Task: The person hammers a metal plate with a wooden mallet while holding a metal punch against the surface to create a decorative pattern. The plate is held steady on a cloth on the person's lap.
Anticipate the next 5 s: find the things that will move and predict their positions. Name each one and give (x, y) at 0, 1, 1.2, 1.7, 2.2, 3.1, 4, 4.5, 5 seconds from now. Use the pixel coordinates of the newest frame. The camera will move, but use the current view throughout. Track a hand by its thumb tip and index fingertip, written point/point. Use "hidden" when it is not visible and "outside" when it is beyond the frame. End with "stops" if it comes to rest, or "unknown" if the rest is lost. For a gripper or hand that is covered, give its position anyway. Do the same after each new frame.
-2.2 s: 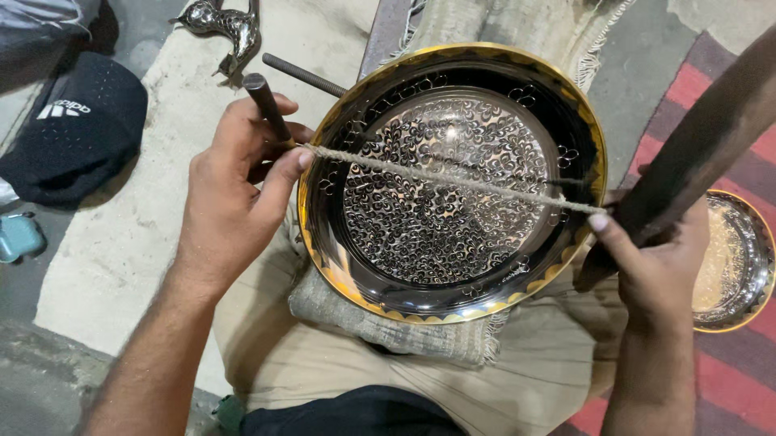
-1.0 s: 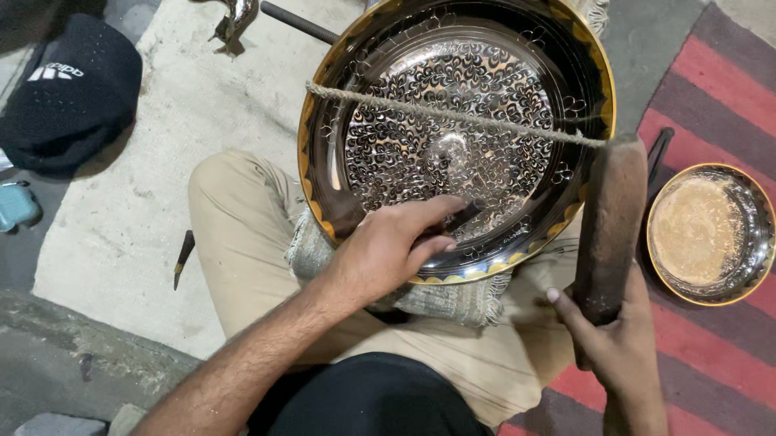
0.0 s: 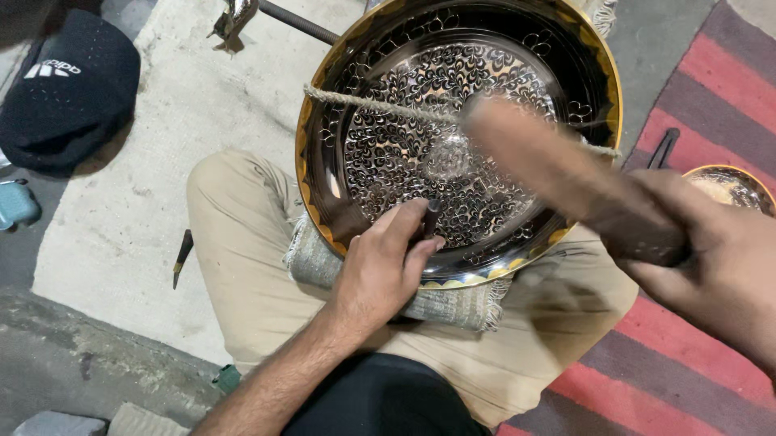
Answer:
wooden mallet stick: (575, 182) (594, 278) (600, 306) (545, 347) (532, 314) (517, 195) (547, 134) (499, 167) (510, 173)
dark metal punch: (429, 219) (475, 241) (487, 257) (488, 269) (480, 271) (410, 220) (429, 217) (413, 229) (410, 232)
left hand: (434, 241)/(423, 204) (461, 263)/(495, 230) (458, 272)/(488, 253) (454, 283)/(487, 269) (453, 276)/(486, 264) (417, 246)/(400, 226) (435, 240)/(423, 201) (434, 242)/(410, 228) (435, 245)/(405, 225)
right hand: (610, 248)/(618, 182) (569, 334)/(598, 292) (547, 349)/(581, 316) (503, 372)/(543, 355) (508, 354)/(554, 336) (574, 241)/(569, 171) (566, 225)/(566, 157) (588, 209)/(556, 151) (603, 186)/(557, 139)

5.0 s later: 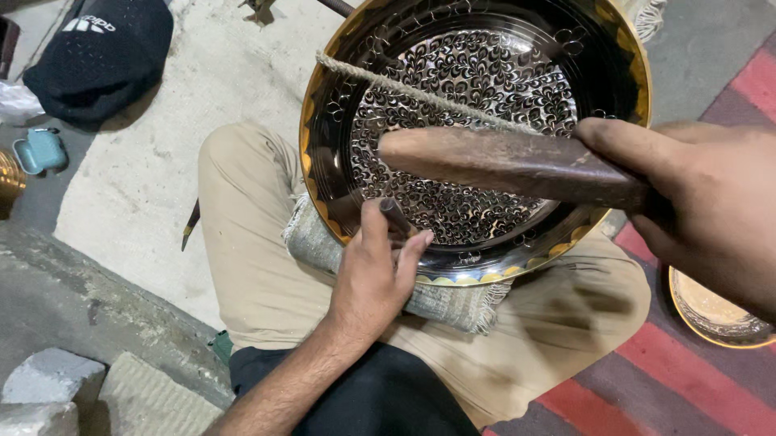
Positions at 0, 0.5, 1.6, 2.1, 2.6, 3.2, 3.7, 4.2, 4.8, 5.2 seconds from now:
wooden mallet stick: (515, 165) (504, 138) (589, 325) (583, 368) (613, 266) (557, 210) (515, 163) (498, 142) (485, 118) (508, 170)
dark metal punch: (399, 219) (401, 221) (490, 257) (499, 257) (456, 221) (447, 208) (418, 198) (398, 214) (395, 214) (405, 221)
left hand: (424, 237)/(394, 211) (426, 240)/(397, 215) (457, 272)/(496, 251) (462, 271)/(506, 250) (436, 247)/(454, 207) (434, 239)/(439, 198) (420, 237)/(407, 202) (414, 237)/(391, 208) (415, 240)/(389, 226) (424, 241)/(404, 217)
right hand: (622, 191)/(574, 129) (616, 208)/(572, 139) (552, 362)/(594, 349) (516, 381)/(557, 373) (553, 318)/(593, 286) (606, 274)/(615, 207) (591, 225)/(576, 152) (589, 212)/(564, 123) (595, 217)/(565, 131) (603, 220)/(578, 150)

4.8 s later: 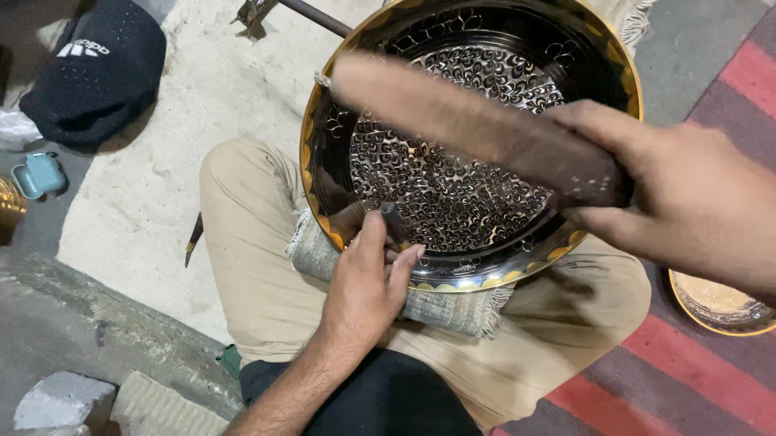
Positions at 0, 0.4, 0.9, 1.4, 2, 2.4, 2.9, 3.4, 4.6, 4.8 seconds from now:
black engraved metal plate with gold rim: (472, 134) (472, 134) (472, 134) (472, 134) (472, 134) (472, 134) (457, 145) (455, 139) (447, 141) (438, 149)
wooden mallet stick: (479, 128) (504, 178) (570, 133) (563, 221) (642, 307) (589, 316) (627, 208) (679, 103) (664, 144) (686, 204)
dark metal punch: (395, 225) (405, 232) (432, 219) (450, 218) (494, 262) (481, 225) (265, 75) (270, 120) (225, 102) (382, 215)
twisted beige rope: (323, 80) (323, 80) (323, 80) (323, 80) (323, 80) (323, 80) (455, 134) (452, 130) (445, 141) (438, 148)
left hand: (416, 249)/(390, 237) (425, 250)/(405, 228) (436, 246)/(422, 206) (446, 255)/(442, 210) (462, 283)/(492, 253) (466, 257)/(491, 215) (284, 120)/(269, 63) (289, 164)/(282, 116) (271, 135)/(247, 87) (387, 254)/(391, 211)
right hand: (590, 221)/(557, 138) (598, 224)/(570, 156) (585, 244)/(588, 168) (620, 279)/(620, 209) (569, 352)/(601, 320) (544, 362)/(582, 340) (532, 254)/(584, 235) (587, 206)/(655, 137) (583, 205)/(646, 165) (582, 260)/(629, 249)

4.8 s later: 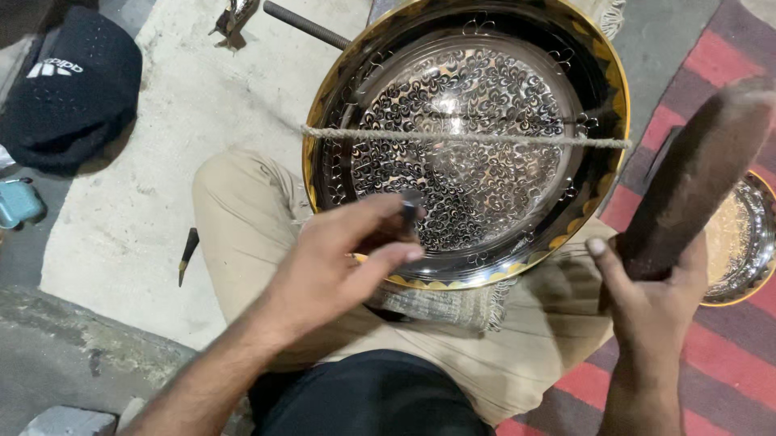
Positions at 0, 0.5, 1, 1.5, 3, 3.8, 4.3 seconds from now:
wooden mallet stick: (691, 184) (557, 258) (558, 224) (586, 216) (550, 348) (614, 268) (520, 187)
dark metal punch: (404, 216) (462, 235) (444, 228) (447, 223) (480, 259) (465, 239) (419, 215)
left hand: (413, 254)/(410, 211) (449, 259)/(467, 215) (440, 250)/(441, 211) (439, 250)/(438, 209) (452, 278)/(490, 255) (440, 262)/(459, 230) (421, 244)/(406, 223)
right hand: (593, 245)/(638, 231) (567, 317)/(599, 264) (600, 285)/(607, 207) (603, 288)/(620, 215) (495, 371)/(540, 356) (549, 326)/(581, 293) (580, 236)/(564, 166)

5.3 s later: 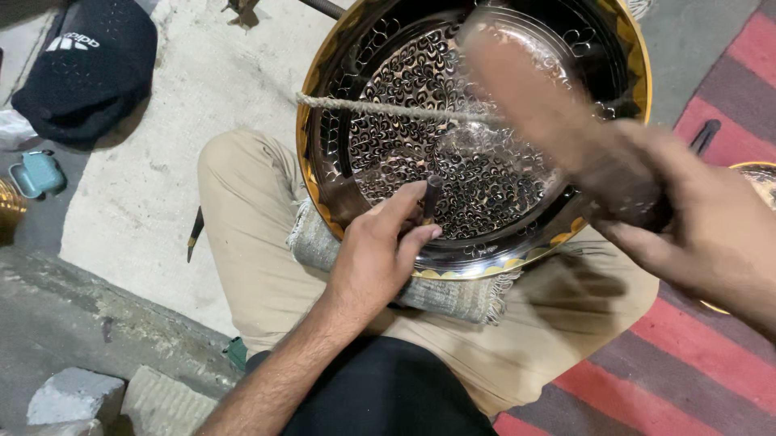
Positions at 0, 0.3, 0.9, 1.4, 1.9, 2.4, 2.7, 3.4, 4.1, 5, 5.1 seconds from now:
wooden mallet stick: (564, 126) (527, 143) (495, 127) (509, 147) (499, 150) (587, 220) (576, 281) (557, 323) (684, 243) (504, 185) (492, 127)
dark metal punch: (430, 200) (427, 196) (398, 215) (402, 214) (408, 213) (479, 213) (497, 245) (495, 266) (473, 223) (406, 217) (402, 213)
left hand: (434, 227)/(425, 182) (433, 228)/(417, 193) (423, 232)/(395, 207) (430, 229)/(400, 210) (433, 229)/(403, 210) (463, 246)/(476, 202) (470, 265)/(506, 231) (462, 270)/(502, 255) (450, 247)/(476, 208) (422, 238)/(397, 219) (422, 238)/(394, 221)
right hand: (587, 216)/(596, 124) (613, 207)/(585, 128) (607, 197)/(562, 114) (637, 157)/(576, 95) (627, 211)/(565, 111) (625, 282)/(639, 204) (583, 329)/(634, 281) (539, 366)/(590, 334) (574, 295)/(624, 268) (591, 224)/(558, 130) (592, 221)/(552, 127)

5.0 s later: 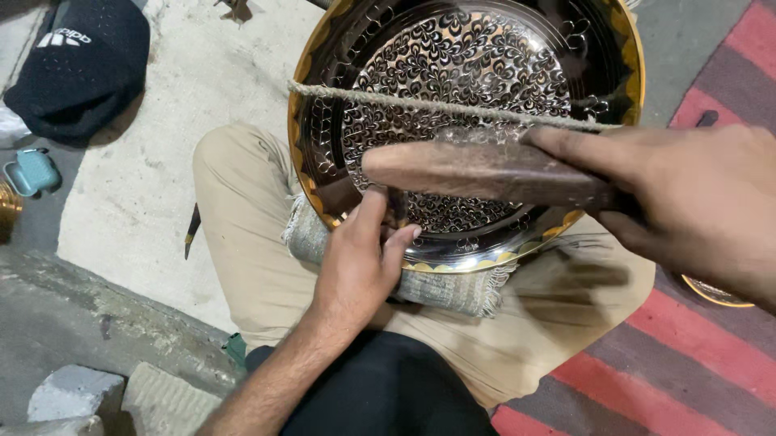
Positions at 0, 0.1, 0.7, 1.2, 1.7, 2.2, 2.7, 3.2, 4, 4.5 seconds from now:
black engraved metal plate with gold rim: (466, 109) (466, 109) (466, 109) (466, 109) (466, 109) (466, 109) (466, 109) (466, 109) (472, 102) (450, 127)
wooden mallet stick: (495, 173) (482, 114) (496, 108) (500, 167) (546, 127) (581, 184) (601, 223) (636, 281) (582, 224) (681, 129)
dark metal punch: (396, 206) (392, 202) (402, 191) (400, 200) (419, 193) (450, 199) (457, 202) (482, 239) (387, 153) (231, 83)
left hand: (412, 228)/(388, 208) (413, 228)/(384, 210) (416, 226)/(394, 202) (416, 227)/(393, 202) (426, 223)/(412, 186) (441, 234)/(448, 187) (441, 234)/(454, 189) (457, 261)/(493, 232) (378, 201)/(387, 149) (246, 147)/(241, 87)
right hand: (582, 210)/(547, 116) (582, 207)/(542, 113) (591, 197)/(550, 102) (594, 206)/(553, 124) (579, 205)/(586, 106) (611, 263)/(620, 179) (595, 289)/(629, 242) (568, 334)/(608, 288) (511, 274)/(557, 251) (584, 224)/(657, 176)

